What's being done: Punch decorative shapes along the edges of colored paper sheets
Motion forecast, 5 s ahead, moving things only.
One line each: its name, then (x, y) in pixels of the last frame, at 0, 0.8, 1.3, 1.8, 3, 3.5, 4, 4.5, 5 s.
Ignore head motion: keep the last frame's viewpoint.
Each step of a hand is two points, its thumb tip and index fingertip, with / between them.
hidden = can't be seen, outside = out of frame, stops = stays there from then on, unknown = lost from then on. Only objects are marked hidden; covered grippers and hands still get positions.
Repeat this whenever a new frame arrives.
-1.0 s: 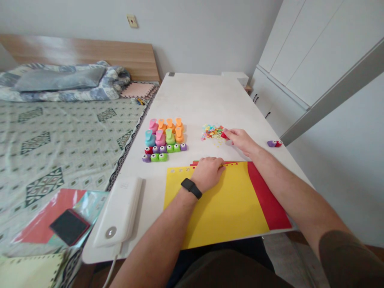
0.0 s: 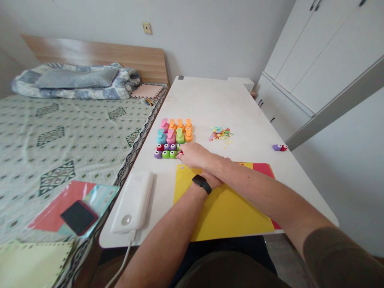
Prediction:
small purple craft punch: (277, 147) (277, 147) (277, 147) (277, 147) (250, 151) (248, 158) stops
right hand: (177, 156)/(183, 155) (180, 155)/(183, 152) (174, 154)/(180, 151) (202, 144)/(205, 140) (251, 154)/(252, 149) (249, 165)/(245, 155) stops

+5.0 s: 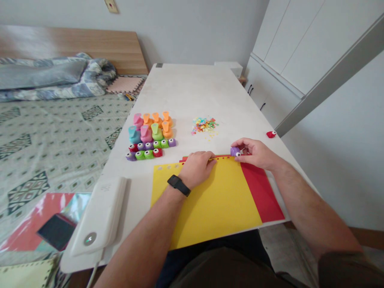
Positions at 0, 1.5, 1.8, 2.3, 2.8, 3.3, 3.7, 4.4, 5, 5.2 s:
right hand: (235, 160)/(232, 148) (235, 158)/(232, 147) (235, 160)/(232, 148) (234, 159)/(232, 148) (234, 159)/(231, 147) (234, 162)/(229, 151) (235, 164)/(230, 154) (234, 163)/(230, 156) stops

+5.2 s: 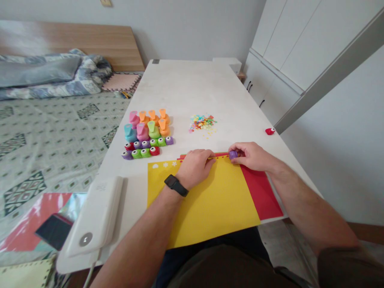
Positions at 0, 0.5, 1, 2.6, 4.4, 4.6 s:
small purple craft punch: (233, 154) (232, 154) (235, 143) (213, 132) (162, 150) (162, 150)
right hand: (232, 162)/(229, 156) (231, 161)/(228, 156) (233, 148)/(231, 142) (209, 129)/(209, 132) (173, 138)/(176, 130) (226, 123)/(231, 118)

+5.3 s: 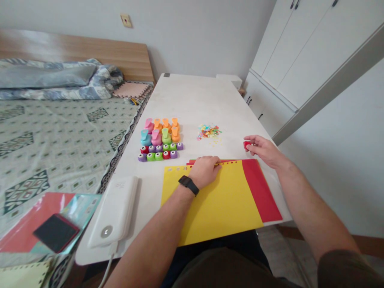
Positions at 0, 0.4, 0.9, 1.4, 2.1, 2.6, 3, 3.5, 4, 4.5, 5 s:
small red craft punch: (247, 145) (242, 151) (245, 157) (245, 157) (245, 156) (244, 157) (243, 158) (243, 158) (243, 158) (241, 159) (240, 160)
right hand: (247, 146)/(244, 141) (244, 157)/(239, 147) (245, 163)/(242, 154) (243, 162)/(242, 155) (243, 162)/(242, 155) (242, 163)/(242, 156) (242, 163)/(242, 156) (242, 163)/(241, 156) (241, 165)/(240, 156) (240, 166)/(238, 156) (239, 167)/(238, 158)

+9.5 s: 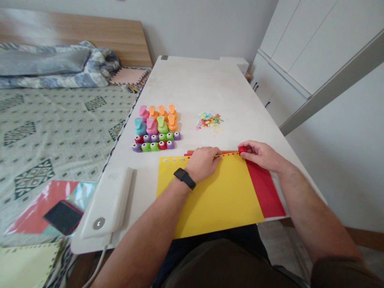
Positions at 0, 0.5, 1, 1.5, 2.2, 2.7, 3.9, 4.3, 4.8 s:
left hand: (220, 158)/(220, 158) (220, 158)/(220, 159) (220, 158)/(219, 158) (220, 158)/(220, 158) (226, 153)/(225, 150) (228, 157)/(226, 155) (232, 159)/(230, 158) (226, 159)/(228, 155) (226, 158)/(227, 154)

